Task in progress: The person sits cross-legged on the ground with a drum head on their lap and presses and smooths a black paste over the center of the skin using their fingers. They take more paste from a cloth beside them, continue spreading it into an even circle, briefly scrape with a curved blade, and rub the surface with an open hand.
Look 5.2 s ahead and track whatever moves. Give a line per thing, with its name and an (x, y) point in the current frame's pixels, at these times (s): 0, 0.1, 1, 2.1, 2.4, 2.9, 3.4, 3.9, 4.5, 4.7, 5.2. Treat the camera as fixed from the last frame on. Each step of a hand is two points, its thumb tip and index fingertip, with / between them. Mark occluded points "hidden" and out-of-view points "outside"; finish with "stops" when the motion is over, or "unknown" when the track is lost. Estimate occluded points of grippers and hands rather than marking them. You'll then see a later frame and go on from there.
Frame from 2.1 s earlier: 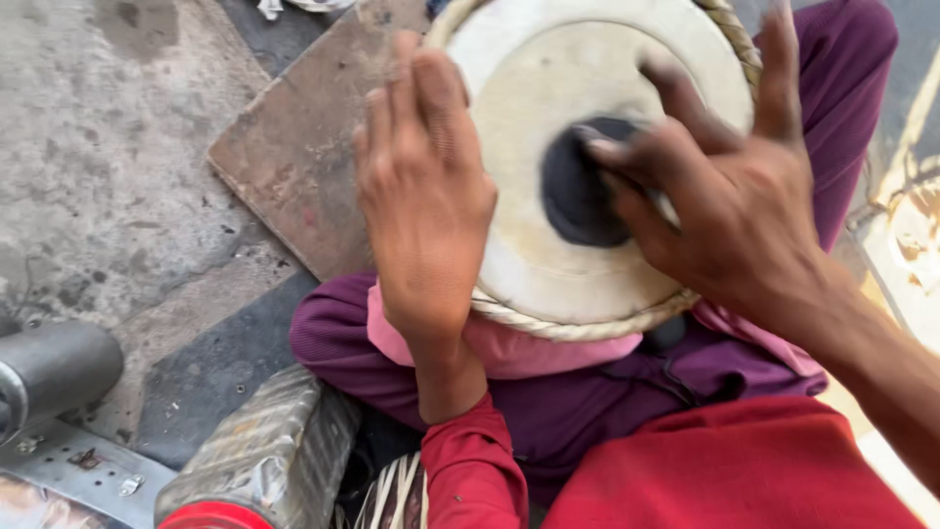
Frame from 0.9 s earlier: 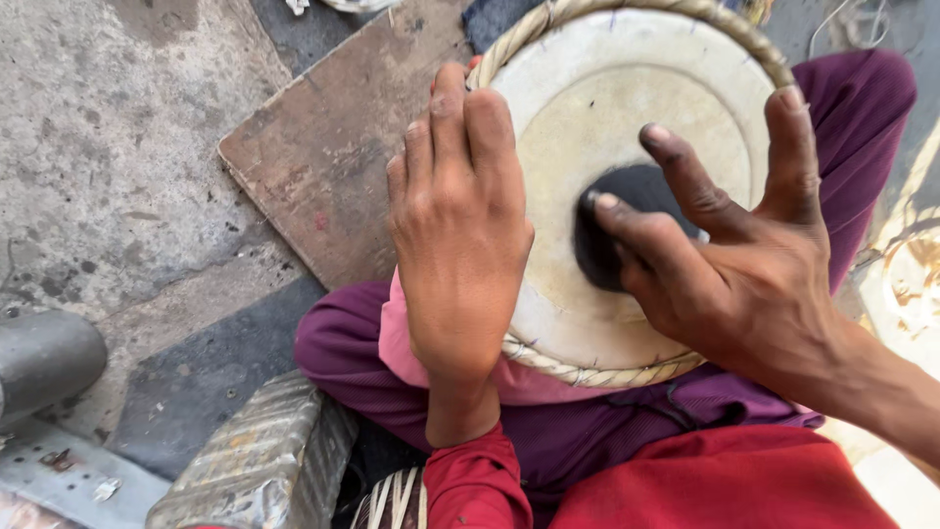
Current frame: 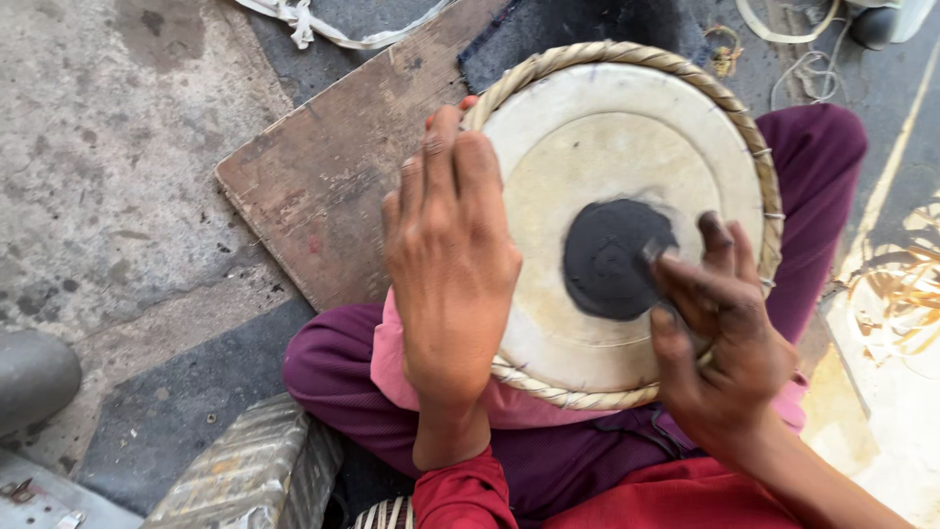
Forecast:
tabla drum with cream skin and black center: (609, 225) (614, 215) (619, 188) (622, 187) (622, 186) (619, 187) (617, 188) (625, 190) stops
left hand: (472, 214)/(472, 171) (464, 207)/(453, 151) (549, 167)/(496, 77) (547, 174)/(498, 105) (547, 167)/(512, 141) (546, 167)/(513, 136) (547, 171)/(515, 135) (547, 174)/(513, 142) (546, 175)/(515, 142) (538, 180)/(511, 145) (545, 178)/(516, 150)
right hand: (678, 283)/(699, 241) (731, 270)/(805, 215) (685, 234)/(645, 212) (698, 235)/(680, 205) (684, 220)/(646, 201) (684, 244)/(660, 225) (684, 253)/(655, 230) (690, 228)/(670, 196) (685, 212)/(675, 175) (676, 248)/(667, 212) (688, 198)/(677, 161)

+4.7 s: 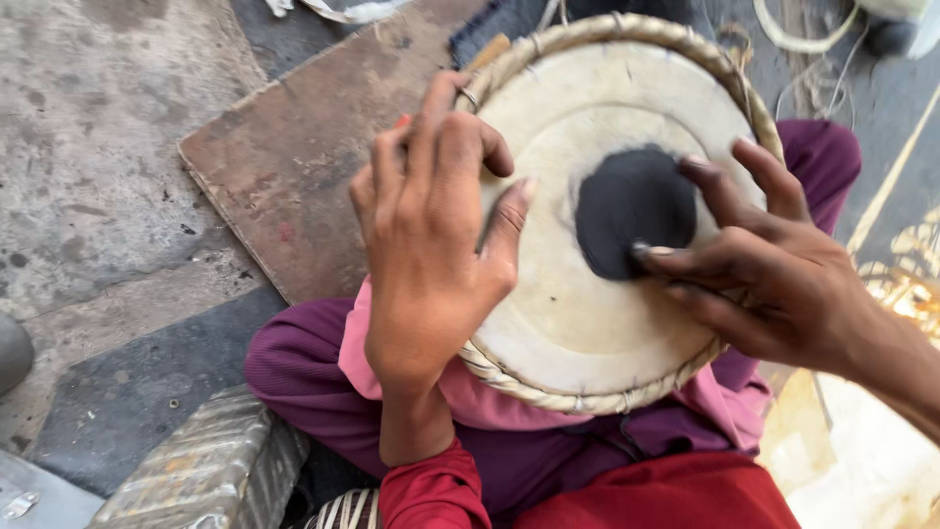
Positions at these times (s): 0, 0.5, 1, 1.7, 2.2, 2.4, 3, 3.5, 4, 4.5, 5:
tabla drum with cream skin and black center: (608, 213) (610, 214) (609, 215) (587, 221) (597, 221) (597, 221) (591, 222) (592, 225) (594, 223) (592, 217) (587, 217)
left hand: (519, 196)/(491, 158) (527, 194)/(496, 163) (517, 194)/(496, 161) (404, 182)/(327, 180) (512, 162)/(462, 74) (503, 167)/(456, 77) (504, 160)/(457, 73) (504, 163)/(457, 78) (504, 162)/(457, 73) (502, 158)/(454, 75) (504, 163)/(450, 88)
right hand: (659, 277)/(652, 240) (676, 223)/(668, 184) (653, 257)/(630, 232) (745, 156)/(756, 107) (644, 271)/(619, 244) (626, 247)/(597, 230) (640, 274)/(604, 245) (633, 225)/(618, 201) (616, 258)/(594, 247) (640, 274)/(635, 251) (627, 259)/(601, 244)

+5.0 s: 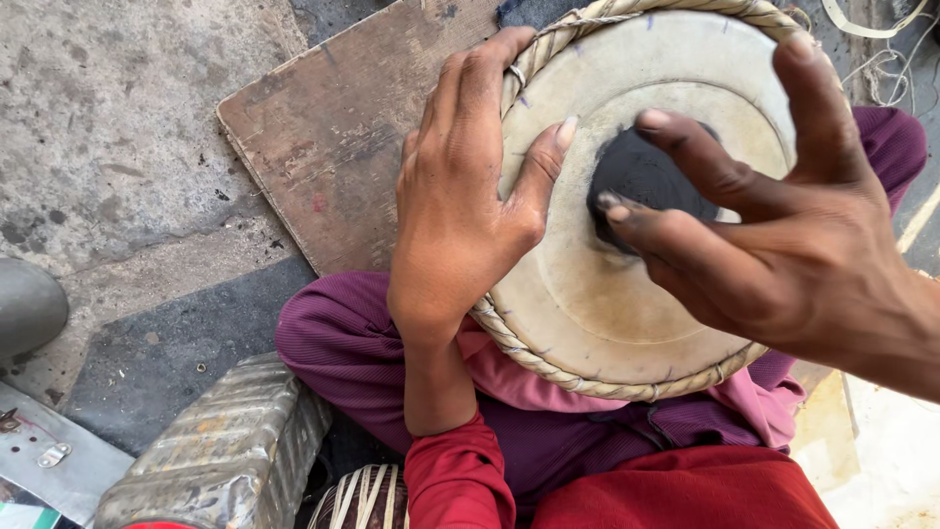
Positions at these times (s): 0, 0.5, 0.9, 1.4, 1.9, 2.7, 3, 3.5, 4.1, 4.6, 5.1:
tabla drum with cream skin and black center: (649, 191) (653, 197) (654, 195) (648, 196) (651, 198) (652, 192) (644, 193) (648, 172) (651, 180) (649, 177) (642, 180)
left hand: (562, 132)/(515, 47) (558, 122)/(512, 44) (559, 131)/(516, 46) (553, 128)/(510, 37) (557, 117)/(514, 29) (515, 107)/(495, 55) (501, 94)/(482, 58) (436, 91)/(379, 81) (552, 100)/(506, 31) (552, 102)/(508, 39) (545, 106)/(502, 47)
right hand: (678, 242)/(654, 224) (679, 252)/(683, 220) (694, 205)/(701, 173) (661, 225)/(657, 217) (743, 224)/(811, 180) (802, 134)/(793, 85) (830, 155)/(827, 110) (691, 121)/(663, 94) (650, 257)/(614, 221) (666, 266)/(658, 244) (666, 195)/(636, 183)

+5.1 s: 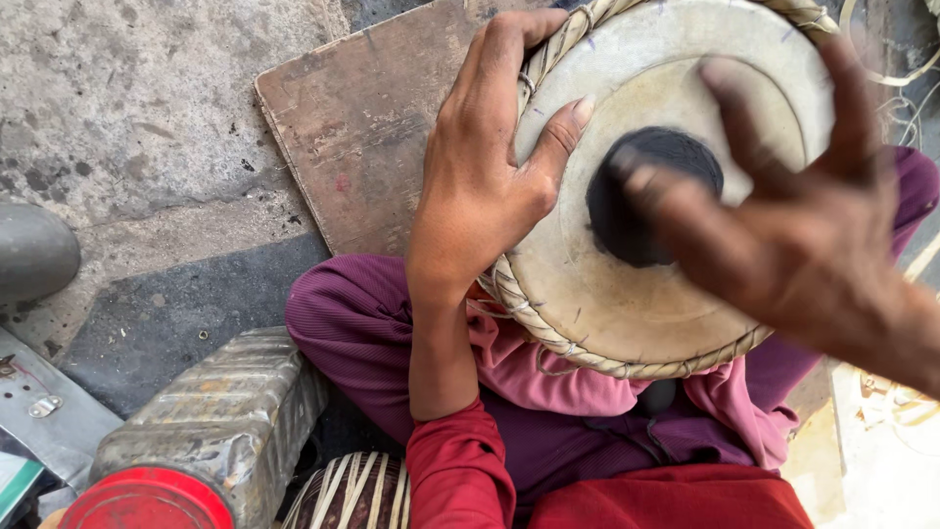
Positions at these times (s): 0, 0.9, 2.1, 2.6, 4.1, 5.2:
left hand: (581, 101)/(549, 39) (579, 103)/(544, 40) (581, 99)/(551, 29) (575, 100)/(544, 36) (552, 97)/(538, 40) (455, 121)/(426, 153)
right hand: (686, 203)/(659, 187) (692, 211)/(679, 197) (695, 246)/(689, 234) (663, 245)/(660, 240) (668, 351)/(683, 287) (790, 195)/outside

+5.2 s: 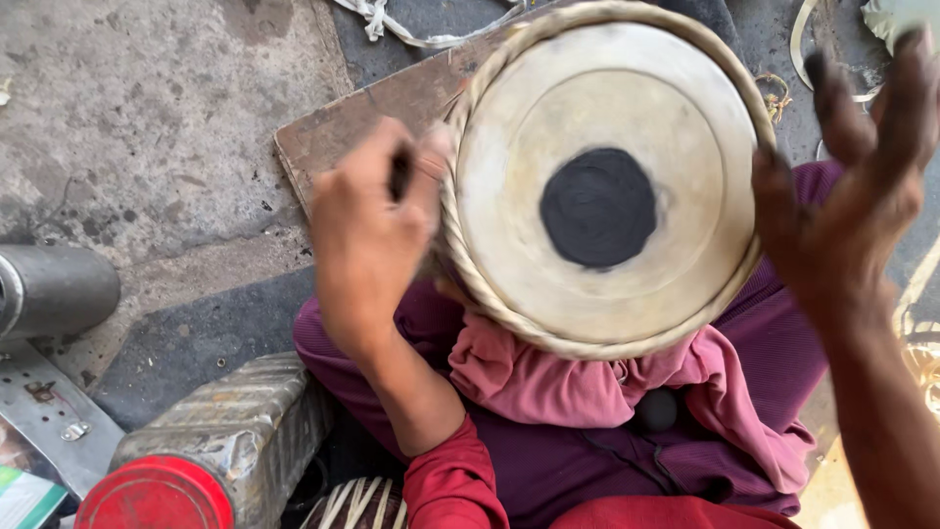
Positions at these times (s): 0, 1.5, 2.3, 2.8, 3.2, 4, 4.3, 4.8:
tabla drum with cream skin and black center: (607, 179) (615, 176) (612, 175) (614, 174) (611, 179) (615, 174) (615, 160) (623, 156)
left hand: (431, 146)/(410, 176) (529, 137)/(491, 70) (530, 135)/(486, 67) (528, 135)/(464, 81) (527, 130)/(462, 84) (526, 131)/(466, 88) (452, 118)/(397, 111) (525, 137)/(470, 55)
right hand: (736, 191)/(847, 113) (637, 298)/(604, 268) (633, 297)/(609, 270) (629, 232)/(616, 214) (626, 286)/(614, 256) (685, 232)/(734, 182) (712, 205)/(715, 158) (644, 258)/(640, 227)

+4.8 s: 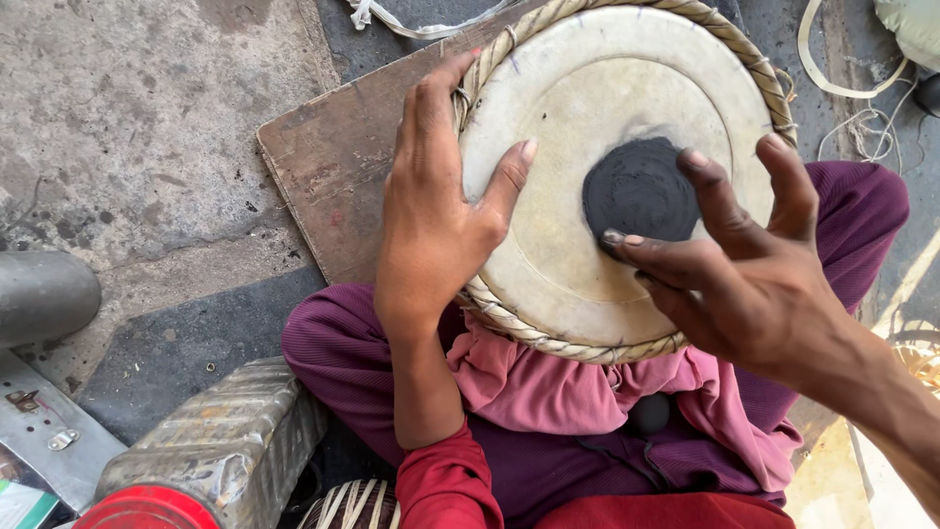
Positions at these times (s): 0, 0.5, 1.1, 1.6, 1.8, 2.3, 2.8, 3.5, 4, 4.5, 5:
tabla drum with cream skin and black center: (626, 176) (616, 176) (614, 179) (639, 210) (661, 225) (706, 278) (676, 258) (488, 128) (500, 137) (546, 132) (686, 193)
left hand: (522, 151)/(463, 65) (520, 157)/(466, 53) (515, 154)/(462, 63) (504, 135)/(481, 103) (554, 163)/(525, 107) (626, 254)/(637, 201) (561, 237)/(543, 195) (335, 161)/(318, 131) (359, 218)/(339, 209) (400, 218)/(373, 219) (536, 236)/(511, 249)
right hand: (643, 273)/(640, 244) (694, 247)/(698, 215) (671, 235)/(688, 205) (688, 401)/(695, 301) (675, 407)/(677, 341) (692, 408)/(690, 366) (678, 380)/(681, 355) (845, 192)/(906, 154) (708, 38)/(737, 29) (611, 57)/(627, 26) (715, 136)/(738, 105)

